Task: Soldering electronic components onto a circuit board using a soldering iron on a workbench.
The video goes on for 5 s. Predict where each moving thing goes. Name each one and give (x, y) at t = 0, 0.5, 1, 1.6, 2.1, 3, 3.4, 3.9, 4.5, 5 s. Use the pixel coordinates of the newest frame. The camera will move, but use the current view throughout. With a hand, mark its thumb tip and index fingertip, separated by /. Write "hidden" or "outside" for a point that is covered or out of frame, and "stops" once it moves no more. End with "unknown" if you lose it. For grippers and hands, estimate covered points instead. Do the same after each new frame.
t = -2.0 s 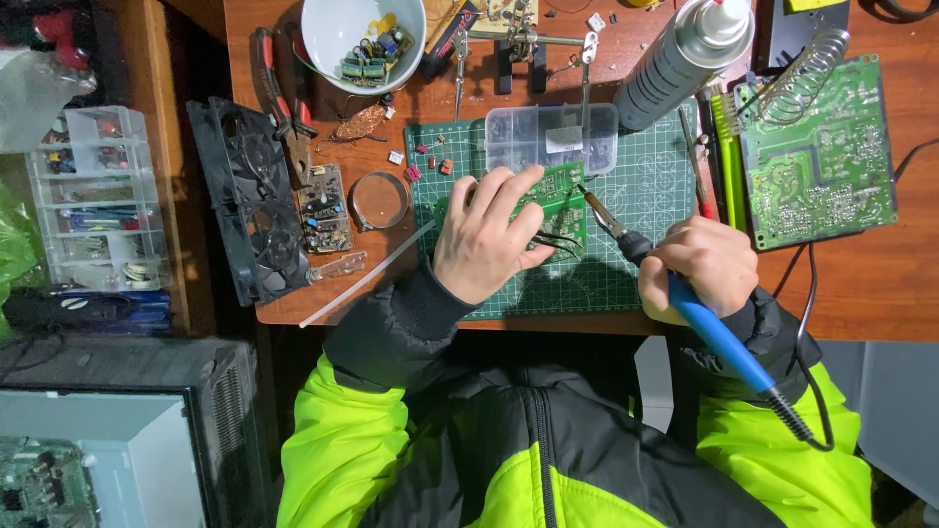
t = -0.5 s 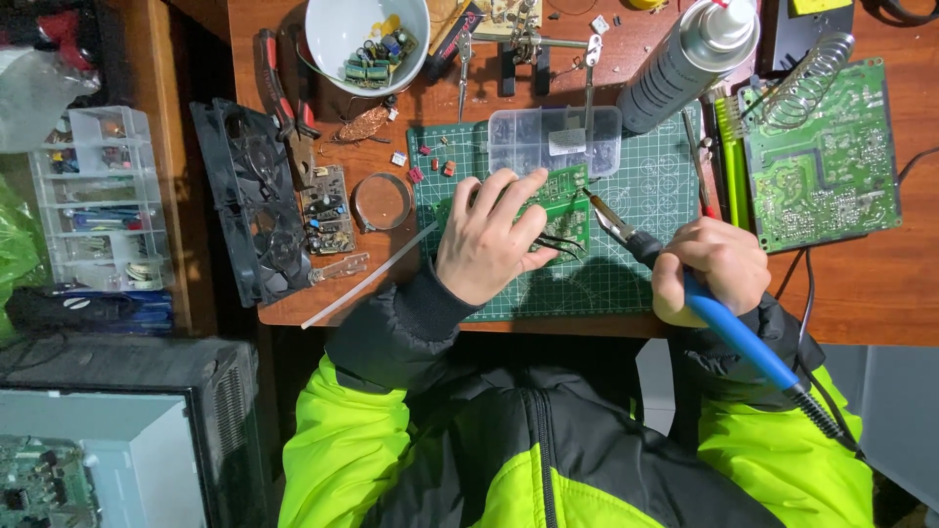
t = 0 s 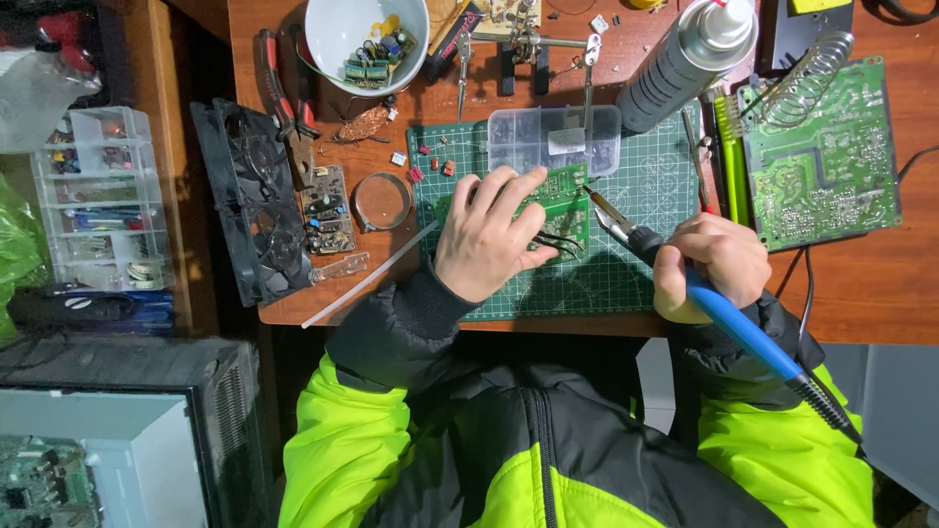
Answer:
blue-handled soldering iron: (701, 293) (706, 291) (703, 288) (700, 289) (698, 286) (697, 292) (692, 288) (717, 299) (686, 319) (686, 317)
black curved tweezers: (550, 239) (541, 226) (531, 224) (525, 228) (515, 224) (504, 205) (505, 196) (527, 203) hidden hidden
left hand: (558, 250)/(524, 220) (556, 250)/(515, 220) (557, 240)/(509, 222) (549, 220)/(504, 223) (534, 206)/(487, 234) (520, 208)/(494, 204) (520, 203)/(499, 202) (531, 218)/(521, 200) (549, 286)/(530, 287) (544, 287)/(528, 284)
right hand: (670, 244)/(669, 256) (673, 240)/(671, 252) (665, 236)/(667, 252) (664, 235)/(668, 255) (661, 234)/(671, 260) (660, 246)/(666, 252) (658, 240)/(660, 257) (695, 254)/(699, 262) (651, 276)/(652, 289) (651, 275)/(647, 285)

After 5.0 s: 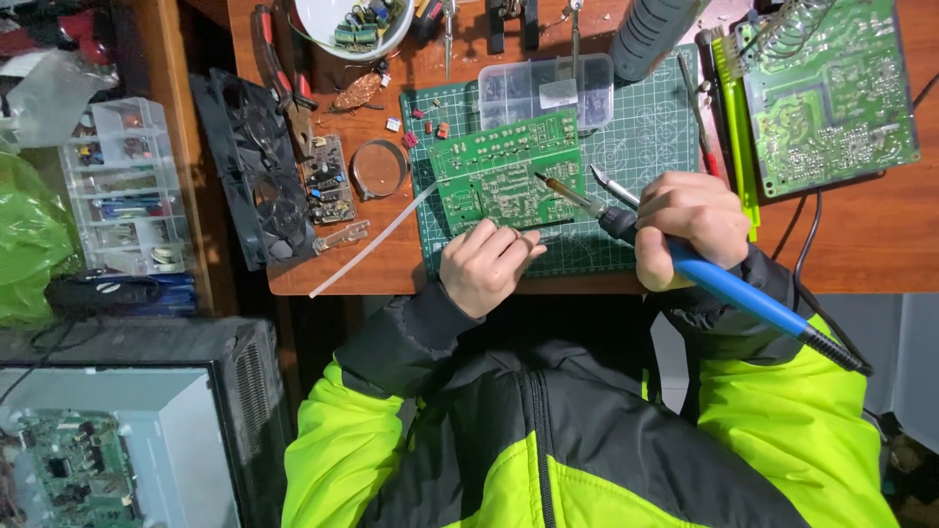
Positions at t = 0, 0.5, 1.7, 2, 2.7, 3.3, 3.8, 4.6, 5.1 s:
blue-handled soldering iron: (684, 261) (676, 259) (687, 256) (685, 255) (685, 255) (704, 251) (714, 220) (705, 234) (699, 236)
left hand: (542, 245)/(526, 244) (548, 242)/(535, 240) (544, 239)/(531, 247) (543, 241)/(531, 243) (544, 241)/(534, 239) (537, 225)/(530, 237) (544, 165)/(530, 168) (546, 160)/(538, 158) (548, 157)/(537, 154)
right hand: (645, 220)/(643, 232) (639, 217)/(638, 231) (653, 209)/(650, 223) (653, 209)/(649, 223) (651, 210)/(648, 222) (677, 205)/(682, 214) (681, 177)/(693, 193) (667, 188)/(682, 208) (662, 188)/(677, 209)

